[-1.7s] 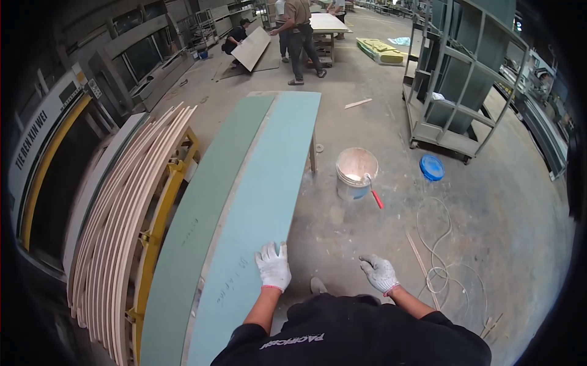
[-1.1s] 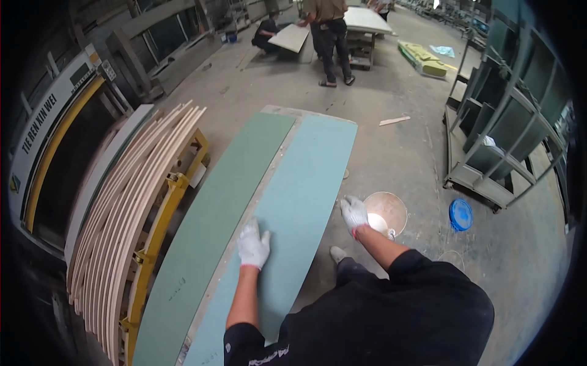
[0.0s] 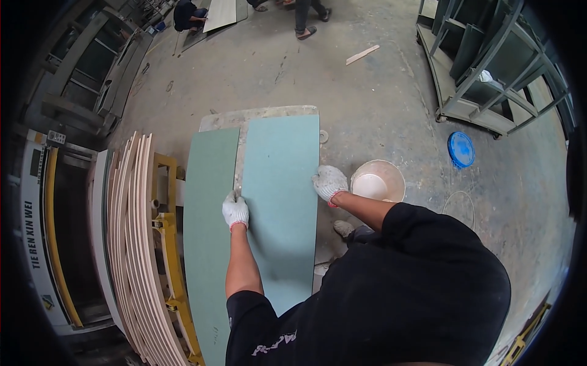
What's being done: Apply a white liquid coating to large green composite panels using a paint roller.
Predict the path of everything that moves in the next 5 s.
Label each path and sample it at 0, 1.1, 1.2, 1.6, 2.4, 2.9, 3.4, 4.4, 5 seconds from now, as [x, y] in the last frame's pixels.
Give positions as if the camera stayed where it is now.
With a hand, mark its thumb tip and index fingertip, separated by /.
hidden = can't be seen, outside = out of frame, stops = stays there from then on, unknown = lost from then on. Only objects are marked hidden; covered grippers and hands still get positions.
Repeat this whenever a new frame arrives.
light blue-green panel: [281, 233] [270, 318] [274, 322] [272, 332] [273, 360] [271, 364] [276, 350] [276, 350] hidden
red-handled paint roller: [393, 216] [393, 216] [393, 216] [393, 216] [393, 216] [393, 216] [393, 216] [393, 216] [388, 230]
left hand: [238, 198]/[235, 191] [263, 212]/[242, 207] [268, 243]/[245, 241] [309, 329]/[285, 332] [306, 350]/[292, 349] [309, 352]/[290, 354] [316, 328]/[303, 321] [395, 222]/[387, 226] [402, 235]/[394, 237]
right hand: [314, 177]/[321, 177] [335, 151]/[334, 158] [329, 150]/[331, 146] [254, 267]/[241, 263] [244, 316]/[240, 309] [249, 316]/[237, 310] [352, 243]/[355, 235] [468, 221]/[467, 230] [428, 228]/[428, 219]

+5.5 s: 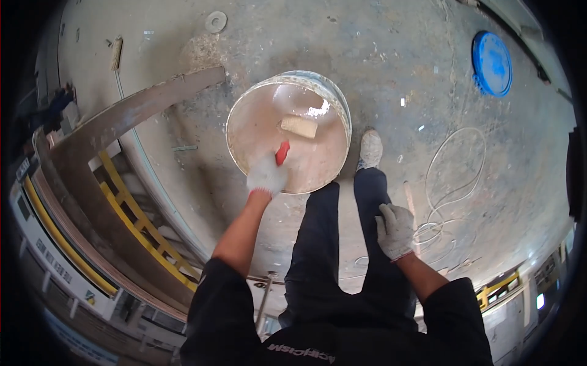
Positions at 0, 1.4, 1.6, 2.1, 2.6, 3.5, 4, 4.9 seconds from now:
red-handled paint roller: [289, 139] [300, 122] [296, 121] [292, 116] [302, 106] [305, 120] [293, 100] [286, 166]
left hand: [282, 164]/[274, 163] [294, 129]/[291, 125] [291, 139]/[286, 136] [289, 128]/[282, 120] [297, 130]/[290, 118] [300, 131]/[294, 118] [297, 121]/[287, 115] [301, 202]/[284, 191]
right hand: [380, 219]/[383, 206] [379, 222]/[385, 211] [377, 226]/[384, 218] [371, 227]/[379, 226] [384, 228]/[388, 220] [373, 229]/[379, 228] [381, 223]/[384, 217] [389, 217]/[391, 211]

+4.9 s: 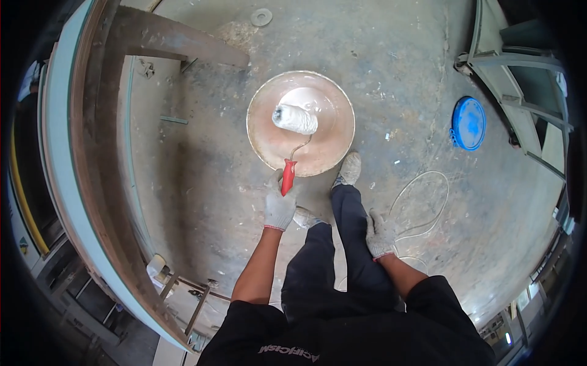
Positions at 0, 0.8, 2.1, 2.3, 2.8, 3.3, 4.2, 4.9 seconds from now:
red-handled paint roller: [293, 146] [278, 171] [89, 244] [60, 166] [77, 216] [79, 226] [90, 242] [73, 201]
left hand: [296, 184]/[282, 170] [279, 208]/[288, 201] [90, 262]/[83, 251] [61, 191]/[60, 181] [81, 237]/[75, 227] [82, 245]/[78, 237] [94, 262]/[87, 249] [78, 226]/[72, 213]
right hand: [368, 219]/[371, 214] [398, 257]/[402, 253] [67, 116]/[65, 97] [69, 117]/[67, 98] [69, 105]/[72, 89] [72, 122]/[69, 95] [69, 123]/[71, 103] [62, 139]/[65, 128]

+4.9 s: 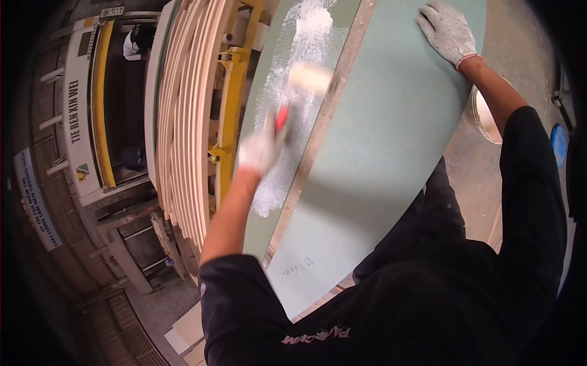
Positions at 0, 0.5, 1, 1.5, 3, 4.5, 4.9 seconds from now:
red-handled paint roller: [293, 96] [278, 135] [315, 26] outside outside outside outside
left hand: [283, 129]/[272, 113] [268, 171]/[255, 154] [303, 54]/[288, 39] outside outside outside outside
right hand: [423, 20]/[429, 17] [422, 27]/[424, 19] [428, 14]/[430, 8] outside outside outside outside

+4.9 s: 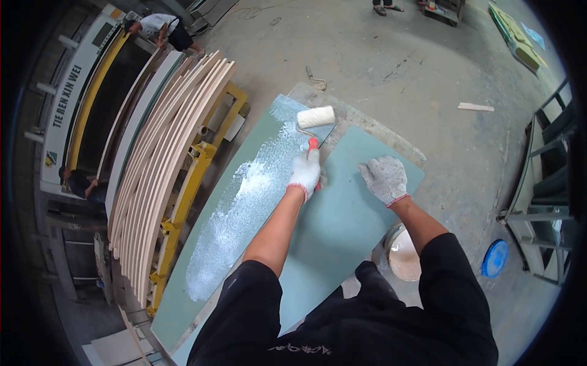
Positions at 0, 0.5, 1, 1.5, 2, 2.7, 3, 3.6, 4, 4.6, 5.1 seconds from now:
red-handled paint roller: [314, 131] [299, 140] [229, 231] [238, 175] [261, 117] [242, 128] [221, 191] [259, 158] [242, 200] [282, 114] [294, 120]
left hand: [312, 146]/[318, 159] [288, 163]/[283, 168] [216, 251]/[211, 242] [225, 194]/[219, 182] [249, 137]/[240, 129] [229, 152]/[223, 143] [205, 210]/[202, 195] [238, 174]/[234, 159] [223, 219]/[220, 202] [268, 140]/[259, 137] [277, 136]/[270, 125]
right hand: [362, 168]/[374, 171] [361, 168]/[373, 171] [366, 168]/[378, 172] [371, 167]/[381, 172] [383, 160]/[380, 145] [368, 162]/[376, 161] [374, 164]/[378, 159] [372, 165]/[374, 159] [371, 164]/[374, 158] [371, 166]/[375, 160] [366, 165]/[369, 159]

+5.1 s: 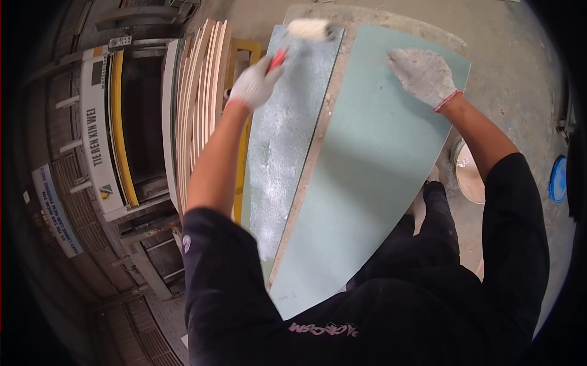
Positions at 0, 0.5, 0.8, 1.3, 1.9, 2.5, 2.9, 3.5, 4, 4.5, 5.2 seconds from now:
red-handled paint roller: [293, 43] [266, 229] [257, 276] [249, 129] [241, 180] [246, 239] [255, 108] [267, 141] [263, 222] [301, 69] [257, 277]
left hand: [281, 67]/[271, 59] [258, 250]/[252, 236] [251, 290]/[245, 280] [250, 146]/[248, 140] [236, 201]/[230, 190] [240, 252]/[234, 240] [263, 115]/[258, 114] [258, 164]/[251, 149] [255, 244]/[248, 229] [295, 88]/[291, 82] [252, 291]/[247, 281]
right hand: [395, 65]/[396, 57] [394, 91]/[402, 80] [350, 162]/[355, 149] [348, 167]/[349, 158] [358, 173]/[356, 163] [355, 177]/[354, 166] [353, 171]/[350, 161] [353, 182]/[351, 174] [352, 182]/[350, 173] [348, 179]/[350, 174] [323, 221]/[327, 209]

